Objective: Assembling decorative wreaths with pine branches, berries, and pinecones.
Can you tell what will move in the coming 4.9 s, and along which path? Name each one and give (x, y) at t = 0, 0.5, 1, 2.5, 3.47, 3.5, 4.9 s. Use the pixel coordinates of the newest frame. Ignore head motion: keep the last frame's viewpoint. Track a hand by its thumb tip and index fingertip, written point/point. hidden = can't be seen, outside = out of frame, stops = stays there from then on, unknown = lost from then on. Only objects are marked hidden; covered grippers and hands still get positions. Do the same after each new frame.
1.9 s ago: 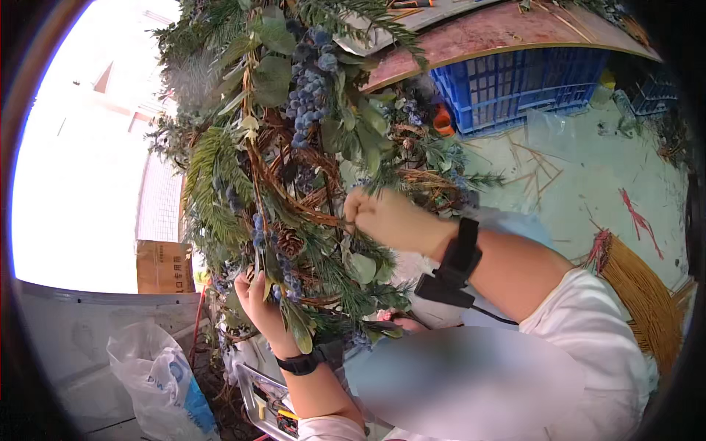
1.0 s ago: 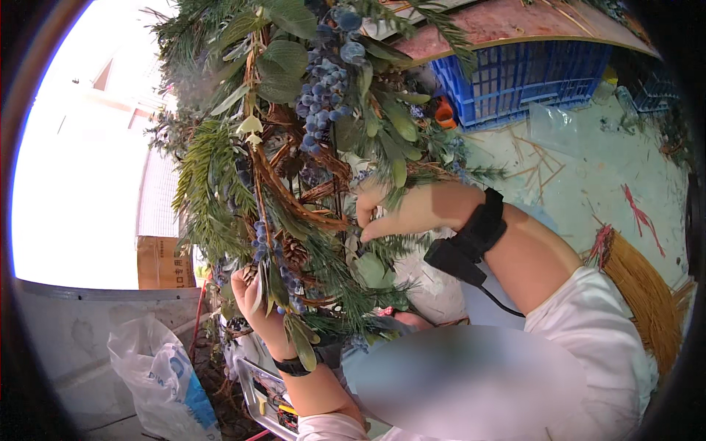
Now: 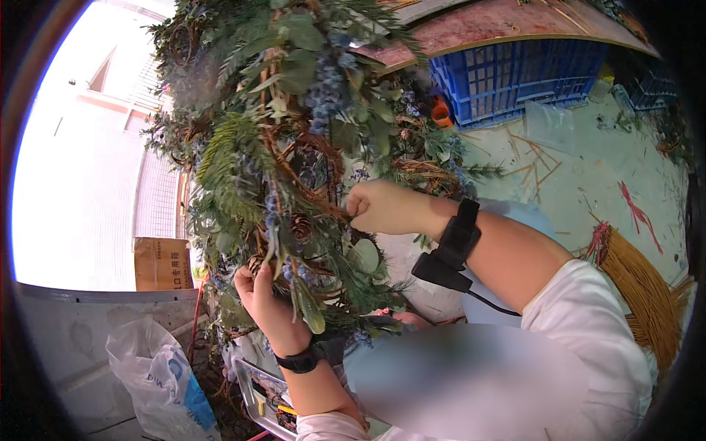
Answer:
twig wreath frame with pine branches, blue berries and pinecones: (300, 182) (296, 181) (288, 179) (298, 177) (289, 169) (291, 167) (309, 189)
left hand: (258, 267)/(256, 267) (264, 258)/(257, 262) (257, 265)/(258, 259) (286, 283)/(253, 258) (300, 313)/(309, 301) (299, 315)/(305, 303) (298, 303)/(297, 284)
right hand: (358, 224)/(354, 213) (351, 252)/(342, 211) (337, 253)/(338, 195) (365, 209)/(347, 183) (364, 212)/(340, 185) (364, 214)/(340, 185) (356, 232)/(339, 202)

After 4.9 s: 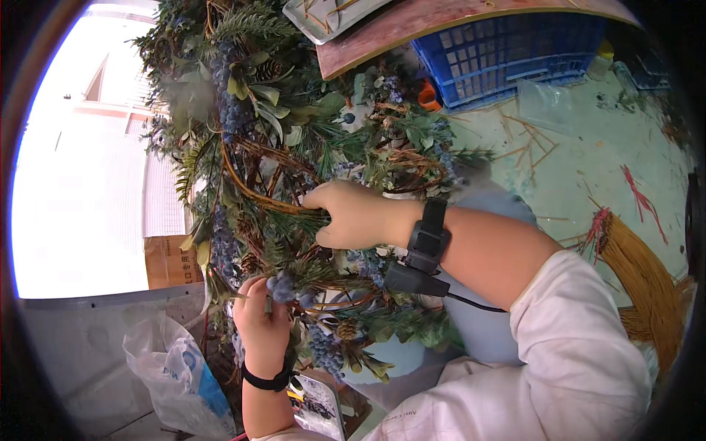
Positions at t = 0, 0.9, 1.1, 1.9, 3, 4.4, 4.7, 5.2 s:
twig wreath frame with pine branches, blue berries and pinecones: (276, 196) (279, 200) (282, 203) (272, 198) (283, 210) (294, 210) stops
left hand: (275, 299)/(271, 283) (266, 320)/(268, 296) (281, 314)/(280, 300) (250, 290)/(249, 285) (262, 327)/(269, 298) (276, 306)/(270, 289) (279, 316)/(274, 301) (283, 318)/(280, 293)
right hand: (321, 234)/(307, 204) (323, 237)/(315, 217) (323, 239)/(314, 217) (320, 240)/(309, 219) (327, 245)/(325, 228) (333, 242)/(332, 224) stops

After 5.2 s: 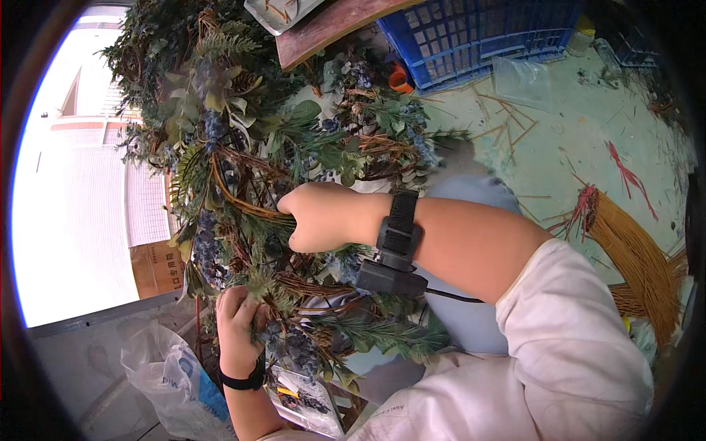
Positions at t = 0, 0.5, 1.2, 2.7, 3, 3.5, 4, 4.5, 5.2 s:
twig wreath frame with pine branches, blue berries and pinecones: (260, 205) (257, 211) (254, 218) (228, 296) (218, 329) (219, 300) (225, 279) (232, 274) (240, 261)
left hand: (262, 320)/(256, 295) (298, 300)/(304, 264) (316, 315)/(302, 291) (286, 382)/(263, 367) (315, 414)/(293, 404) (294, 383)/(301, 373) (248, 348)/(239, 342) (283, 328)/(282, 297) (288, 320)/(283, 294)
right hand: (303, 238)/(302, 221) (304, 243)/(302, 225) (295, 251)/(292, 230) (293, 287)/(297, 278) (298, 293)/(289, 277) (290, 294)/(286, 277) (296, 287)/(299, 286) (309, 287)/(303, 286) (307, 284)/(306, 280)

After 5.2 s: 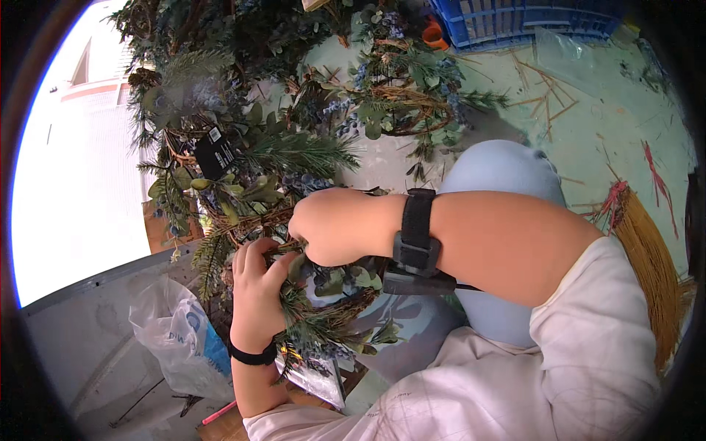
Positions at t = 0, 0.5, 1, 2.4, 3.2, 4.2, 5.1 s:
left hand: (295, 284)/(291, 254) (296, 289)/(291, 255) (287, 287)/(273, 247) (266, 259)/(270, 240) (273, 278)/(270, 239) (263, 267)/(253, 240) (258, 275)/(261, 259)
right hand: (319, 245)/(318, 239) (280, 243)/(300, 256) (316, 247)/(303, 247) (301, 247)/(296, 216) (287, 258)/(281, 249) (280, 224)/(285, 195) (277, 225)/(264, 201)

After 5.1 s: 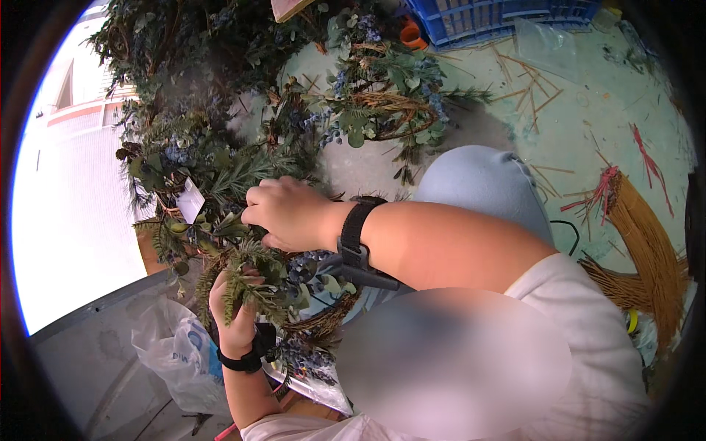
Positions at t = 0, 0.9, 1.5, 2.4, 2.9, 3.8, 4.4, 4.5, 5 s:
twig wreath frame with pine branches, blue berries and pinecones: (229, 234) (244, 234) (249, 235) (247, 228) (249, 226) (259, 216) (268, 216) (269, 214) (264, 217)
left hand: (253, 297)/(254, 281) (237, 324)/(235, 308) (272, 342)/(269, 312) (250, 305)/(239, 282) (276, 324)/(251, 294) (239, 354)/(212, 322) (290, 326)/(265, 300) (286, 331)/(266, 301) (293, 315)/(284, 300)
right hand: (267, 245)/(252, 222) (271, 240)/(255, 222) (288, 239)/(265, 219) (284, 238)/(269, 217) (287, 236)/(271, 216) (280, 230)/(266, 210) (296, 213)/(279, 196) (297, 209)/(280, 192) (289, 218)/(271, 201)

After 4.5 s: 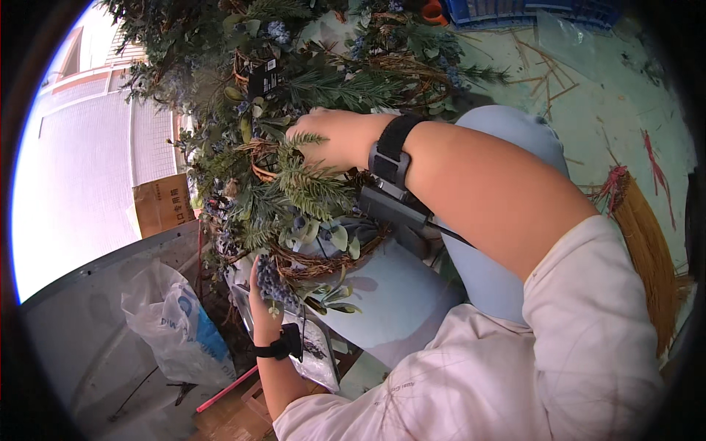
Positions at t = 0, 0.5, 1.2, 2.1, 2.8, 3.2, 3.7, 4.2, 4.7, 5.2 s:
twig wreath frame with pine branches, blue berries and pinecones: (274, 161) (267, 163) (272, 156) (264, 163) (264, 155) (263, 157) (267, 153) (250, 158) (226, 205) (216, 221)
left hand: (277, 295)/(259, 261) (286, 280)/(277, 264) (275, 275)/(261, 254) (309, 268)/(286, 243) (279, 216)/(265, 183) (273, 216)/(262, 176) (293, 197)/(275, 175) (283, 214)/(274, 199) (238, 271)/(215, 251) (247, 283)/(223, 268)
right hand: (304, 157)/(288, 139) (294, 166)/(277, 148) (298, 161)/(284, 142) (295, 163)/(289, 148) (290, 171)/(289, 158) (294, 170)/(286, 158) (299, 177)/(290, 160) (280, 158)/(283, 158) (296, 6)/(283, 21) (294, 198)/(288, 195)

